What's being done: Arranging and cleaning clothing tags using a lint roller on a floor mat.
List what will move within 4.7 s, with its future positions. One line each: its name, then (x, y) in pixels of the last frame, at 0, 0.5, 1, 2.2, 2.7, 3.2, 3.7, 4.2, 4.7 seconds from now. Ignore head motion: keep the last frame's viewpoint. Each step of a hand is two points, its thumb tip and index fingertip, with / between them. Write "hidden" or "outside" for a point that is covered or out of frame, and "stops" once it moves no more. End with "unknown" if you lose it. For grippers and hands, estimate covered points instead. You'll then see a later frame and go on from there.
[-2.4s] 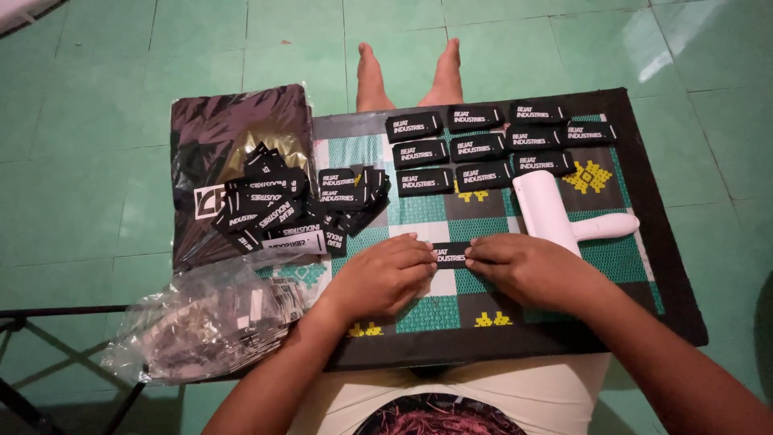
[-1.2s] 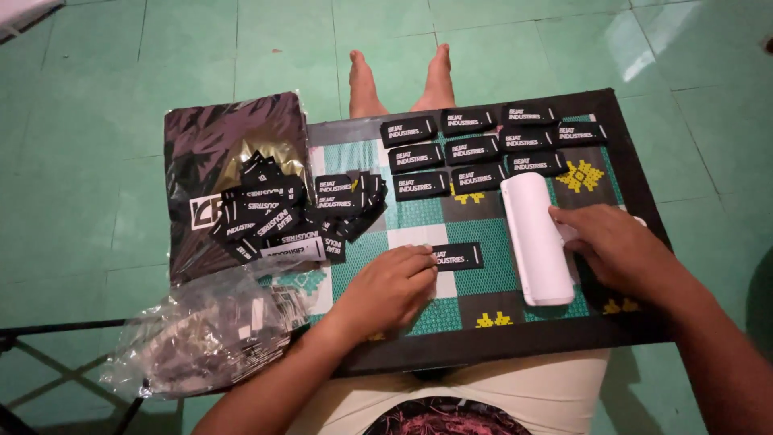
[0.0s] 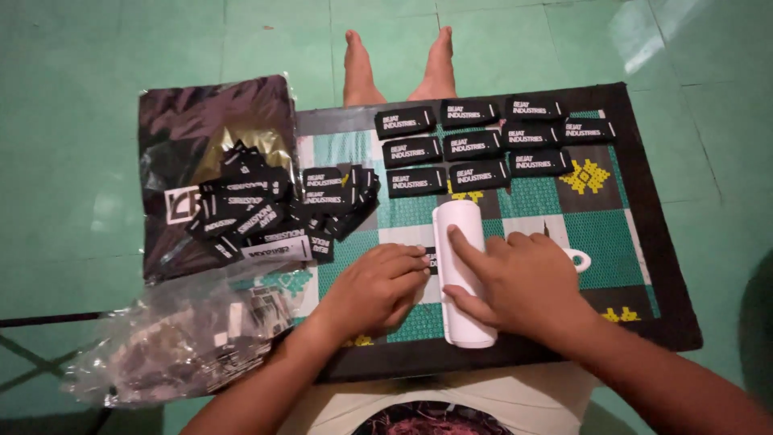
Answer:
white lint roller: (471, 273) (479, 273) (516, 272) (490, 275) (534, 275) (468, 275) (490, 275) (536, 275) (467, 275)
right hand: (451, 290)/(450, 235) (459, 285)/(459, 236) (495, 285)/(499, 236) (469, 284)/(462, 225) (511, 289)/(524, 230) (445, 283)/(446, 229) (469, 284)/(463, 227) (514, 291)/(529, 228) (448, 286)/(449, 230)

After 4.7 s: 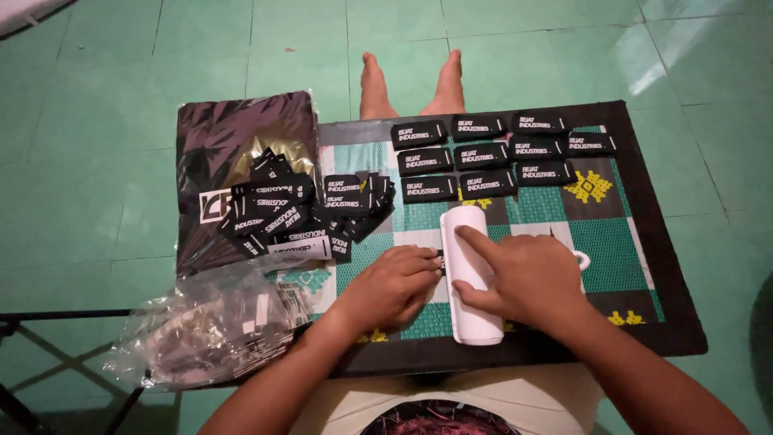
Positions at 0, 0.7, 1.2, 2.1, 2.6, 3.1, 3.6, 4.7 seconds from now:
white lint roller: (477, 274) (505, 275) (507, 278) (509, 275) (527, 274) (480, 275) (527, 276) (491, 271)
right hand: (459, 284)/(460, 233) (484, 287)/(484, 234) (490, 293)/(498, 232) (487, 286)/(488, 233) (508, 288)/(518, 227) (458, 285)/(460, 234) (504, 287)/(505, 232) (470, 281)/(468, 228)

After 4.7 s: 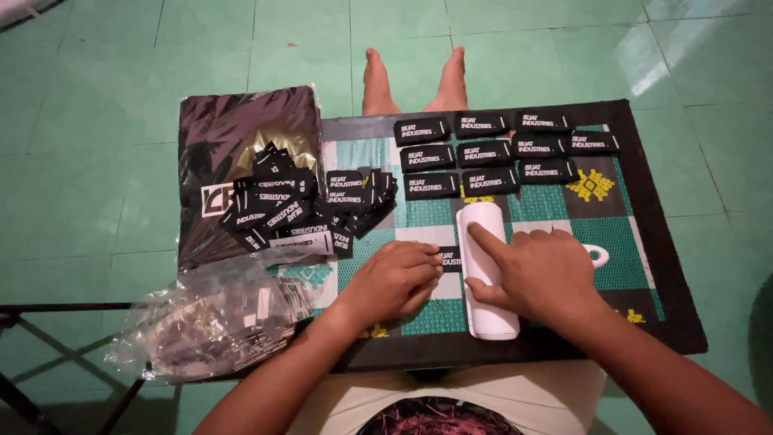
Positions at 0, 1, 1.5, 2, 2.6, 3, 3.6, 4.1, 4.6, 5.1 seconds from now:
white lint roller: (494, 269) (513, 270) (490, 270) (530, 273) (483, 269) (485, 269) (516, 274) (542, 273) (483, 269) (519, 273)
right hand: (473, 279)/(472, 226) (494, 283)/(497, 228) (469, 277)/(466, 226) (508, 284)/(509, 232) (464, 276)/(466, 224) (464, 276)/(464, 228) (494, 283)/(496, 232) (521, 285)/(535, 226) (464, 277)/(462, 227) (500, 284)/(500, 233)

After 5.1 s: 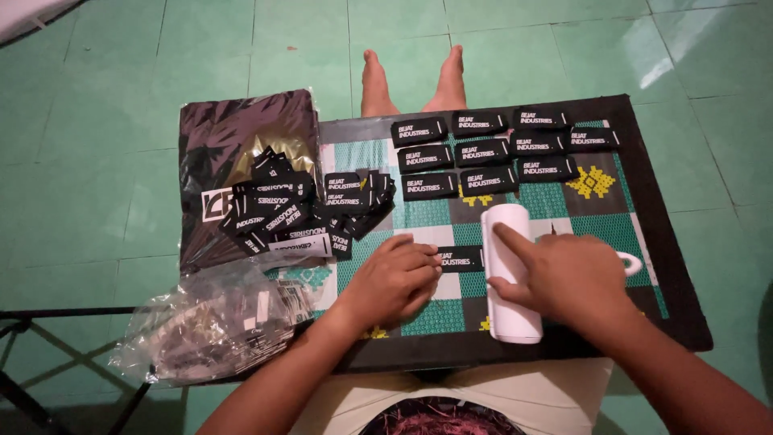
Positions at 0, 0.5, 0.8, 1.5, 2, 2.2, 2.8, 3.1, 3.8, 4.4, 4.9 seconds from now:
white lint roller: (517, 273) (541, 274) (488, 271) (505, 275) (551, 274) (510, 275) (503, 276) (547, 280) (479, 277) (502, 279) (546, 279)
right hand: (498, 284)/(498, 232) (521, 284)/(537, 222) (468, 277)/(465, 226) (487, 282)/(481, 227) (530, 283)/(545, 228) (491, 285)/(497, 229) (484, 282)/(484, 234) (524, 288)/(539, 233) (460, 281)/(458, 235) (483, 284)/(480, 234) (525, 286)/(537, 231)

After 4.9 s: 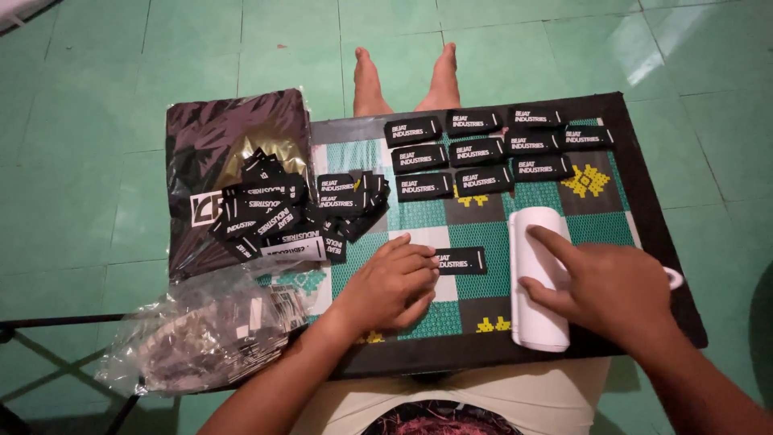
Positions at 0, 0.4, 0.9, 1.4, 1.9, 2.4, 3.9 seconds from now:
white lint roller: (545, 279) (476, 277) (505, 280) (534, 275) (484, 273) (506, 275) (497, 273)
right hand: (524, 287)/(536, 231) (455, 282)/(456, 235) (486, 284)/(484, 235) (513, 284)/(524, 230) (466, 279)/(463, 230) (488, 281)/(485, 232) (474, 281)/(483, 228)

